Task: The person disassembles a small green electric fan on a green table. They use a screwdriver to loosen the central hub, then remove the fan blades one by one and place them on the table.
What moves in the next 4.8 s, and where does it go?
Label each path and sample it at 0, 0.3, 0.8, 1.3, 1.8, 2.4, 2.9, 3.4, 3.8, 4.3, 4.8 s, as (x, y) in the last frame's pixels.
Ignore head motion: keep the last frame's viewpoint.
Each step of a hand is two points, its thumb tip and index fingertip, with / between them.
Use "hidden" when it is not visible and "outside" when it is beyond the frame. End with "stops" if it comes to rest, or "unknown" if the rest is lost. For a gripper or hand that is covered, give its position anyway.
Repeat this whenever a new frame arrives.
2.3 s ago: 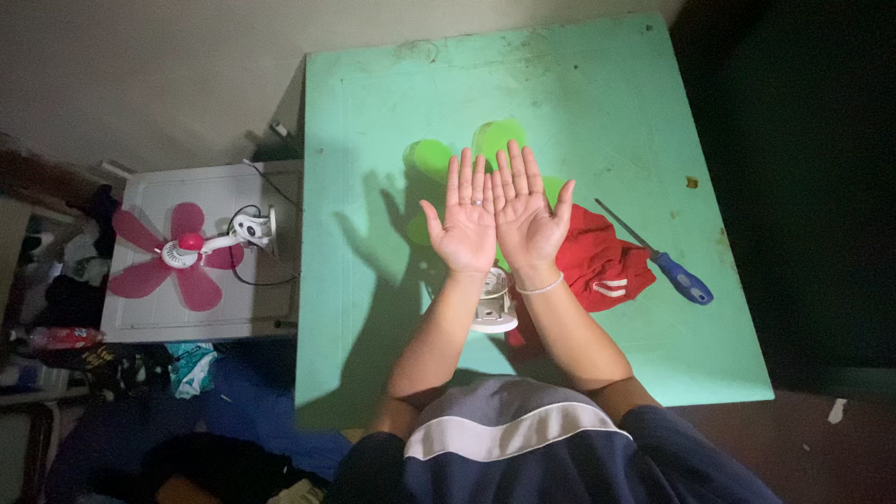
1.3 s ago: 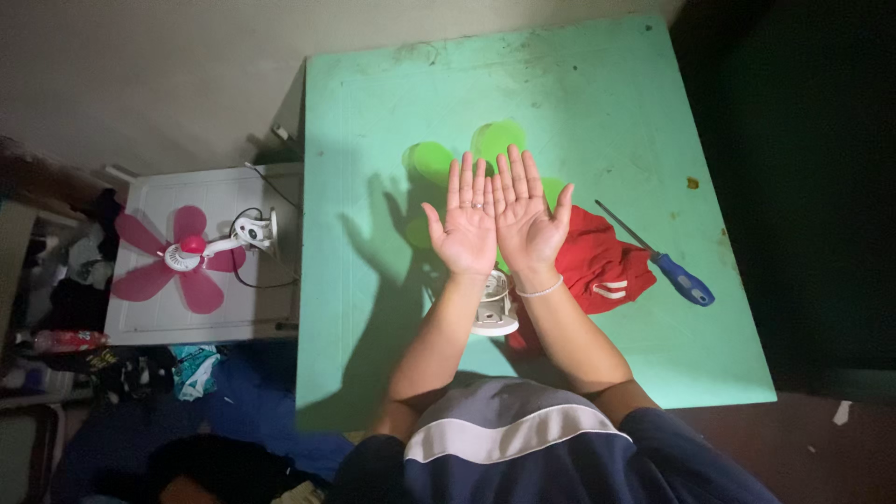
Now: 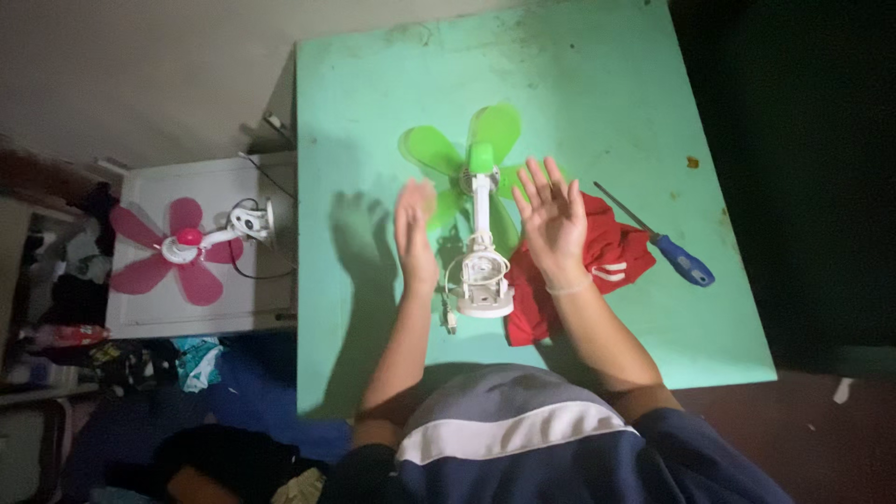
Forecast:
green and white clip fan: (482, 188) (482, 181) (479, 163) (466, 161) (474, 172) (466, 162) (463, 170) (460, 169) (439, 161) (428, 155) (419, 120)
left hand: (414, 211)/(411, 184) (479, 211)/(483, 207) (483, 196)/(489, 187) (480, 195)/(484, 174) (482, 203)/(488, 182) (481, 192)/(478, 166) (481, 198)/(479, 173) (481, 194)/(477, 169) (466, 191)/(463, 169) (452, 199)/(452, 175) (451, 151)/(444, 129)
right hand: (577, 183)/(545, 160) (533, 235)/(522, 216) (492, 279)/(496, 243) (498, 264)/(496, 243) (550, 228)/(549, 234) (494, 240)/(502, 220) (534, 208)/(538, 202) (493, 250)/(509, 241) (518, 227)/(534, 196) (537, 185)/(530, 186) (471, 330)/(449, 323)

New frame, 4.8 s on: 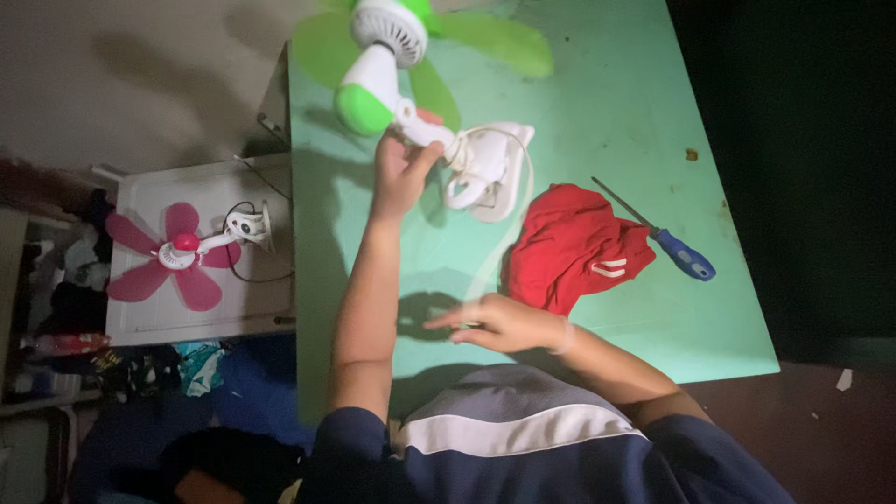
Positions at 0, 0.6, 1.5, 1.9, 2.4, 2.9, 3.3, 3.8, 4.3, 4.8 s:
green and white clip fan: (405, 115) (393, 116) (428, 134) (394, 116) (396, 117) (385, 113) (388, 130) (383, 107) (359, 106) (381, 133)
left hand: (440, 146)/(433, 124) (429, 169)/(425, 142) (456, 184)/(455, 159) (434, 147)/(426, 122) (435, 169)/(432, 137) (428, 148)/(419, 121) (419, 188)/(419, 160) (423, 149)/(417, 123) (411, 161)/(403, 126) (428, 156)/(417, 133)
right hand: (467, 330)/(444, 323) (493, 208)/(478, 171) (552, 152)/(540, 163) (540, 314)/(511, 307) (524, 180)/(544, 99) (495, 289)/(472, 262) (571, 150)/(562, 159) (517, 332)/(498, 328) (472, 238)/(463, 224) (426, 320)/(405, 299)

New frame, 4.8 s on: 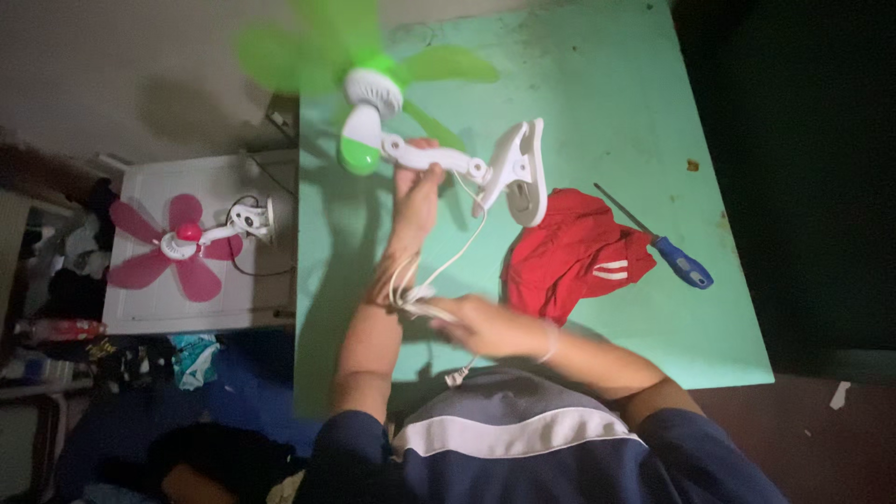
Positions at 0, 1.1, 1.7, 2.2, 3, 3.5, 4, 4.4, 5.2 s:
green and white clip fan: (393, 146) (417, 202) (419, 217) (422, 218) (421, 199) (418, 196) (417, 193) (410, 196) (423, 204)
left hand: (438, 169)/(428, 147) (434, 206)/(433, 185) (431, 213)/(436, 197) (444, 219)/(438, 196) (446, 201)/(438, 186) (444, 199)/(437, 184) (444, 197)/(437, 183) (437, 205)/(430, 190) (450, 207)/(442, 190)
right hand: (431, 327)/(412, 306) (526, 200)/(536, 188) (665, 271)/(692, 254) (660, 264)/(678, 258) (662, 254)/(674, 247) (759, 180)/(768, 167) (712, 189)/(725, 172) (717, 186)/(734, 167) (739, 237)/(769, 213)

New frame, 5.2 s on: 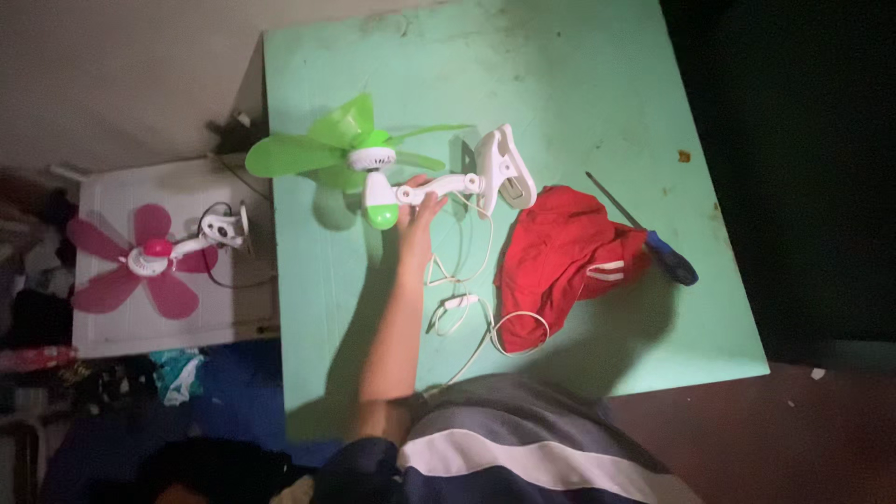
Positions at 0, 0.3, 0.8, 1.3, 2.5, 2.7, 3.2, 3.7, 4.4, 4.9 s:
green and white clip fan: (403, 193) (410, 196) (414, 209) (417, 214) (417, 220) (419, 223) (413, 226) stops
blue-handled screwdriver: (650, 237) (650, 237) (655, 234) (633, 192) (617, 258) (560, 247) (528, 255) (721, 264) (625, 248) (638, 257)
red cloth with white stripes: (563, 256) (563, 256) (563, 256) (563, 256) (556, 251) (539, 246) (514, 248) stops
left hand: (431, 194)/(422, 177) (433, 198)/(428, 179) (443, 208)/(443, 191) (440, 209)/(445, 196) (447, 211)/(449, 196) (449, 214)/(448, 198) (441, 215)/(443, 200) stops
right hand: (730, 210)/(760, 183) (759, 209)/(795, 187) (666, 258)/(696, 254) (703, 212)/(725, 204) (660, 266)/(683, 261) (600, 259)/(621, 247) (566, 267)/(577, 252) (789, 303)/(792, 295) (686, 255)/(660, 259) (692, 268)/(666, 271)

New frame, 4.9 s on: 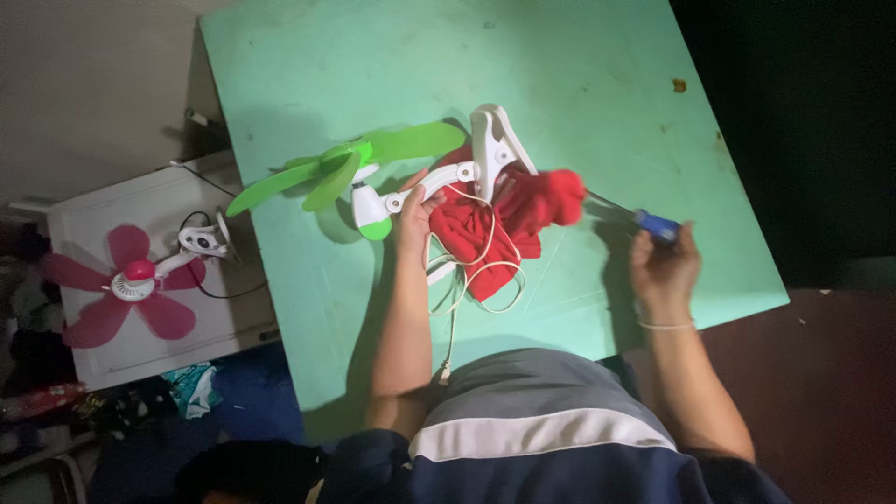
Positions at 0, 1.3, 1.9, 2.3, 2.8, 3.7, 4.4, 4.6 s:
blue-handled screwdriver: (638, 217) (557, 234) (556, 206) (614, 178) (624, 129) (745, 223) (551, 208) (545, 208)
right hand: (694, 219)/(667, 224) (583, 270)/(619, 248) (565, 249)/(600, 239) (661, 199)/(684, 181) (687, 121)/(672, 124) (769, 220)/(793, 213) (577, 242)/(619, 216) (570, 240)/(611, 214)

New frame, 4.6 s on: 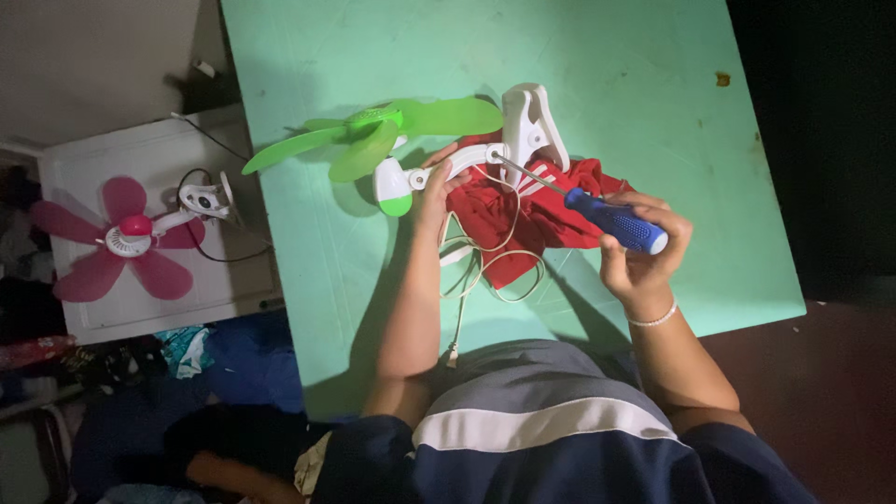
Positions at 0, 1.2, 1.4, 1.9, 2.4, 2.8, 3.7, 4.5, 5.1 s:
blue-handled screwdriver: (574, 199) (558, 184) (570, 176) (555, 183) (555, 172) (560, 187) (582, 157) (571, 174) (576, 159)
right hand: (597, 235)/(644, 210) (578, 209)/(616, 181) (604, 205)/(639, 175) (598, 199)/(606, 190) (575, 191)/(588, 181) (625, 181)/(625, 196) (628, 153)/(666, 163) (607, 203)/(631, 158) (629, 200)/(675, 124)

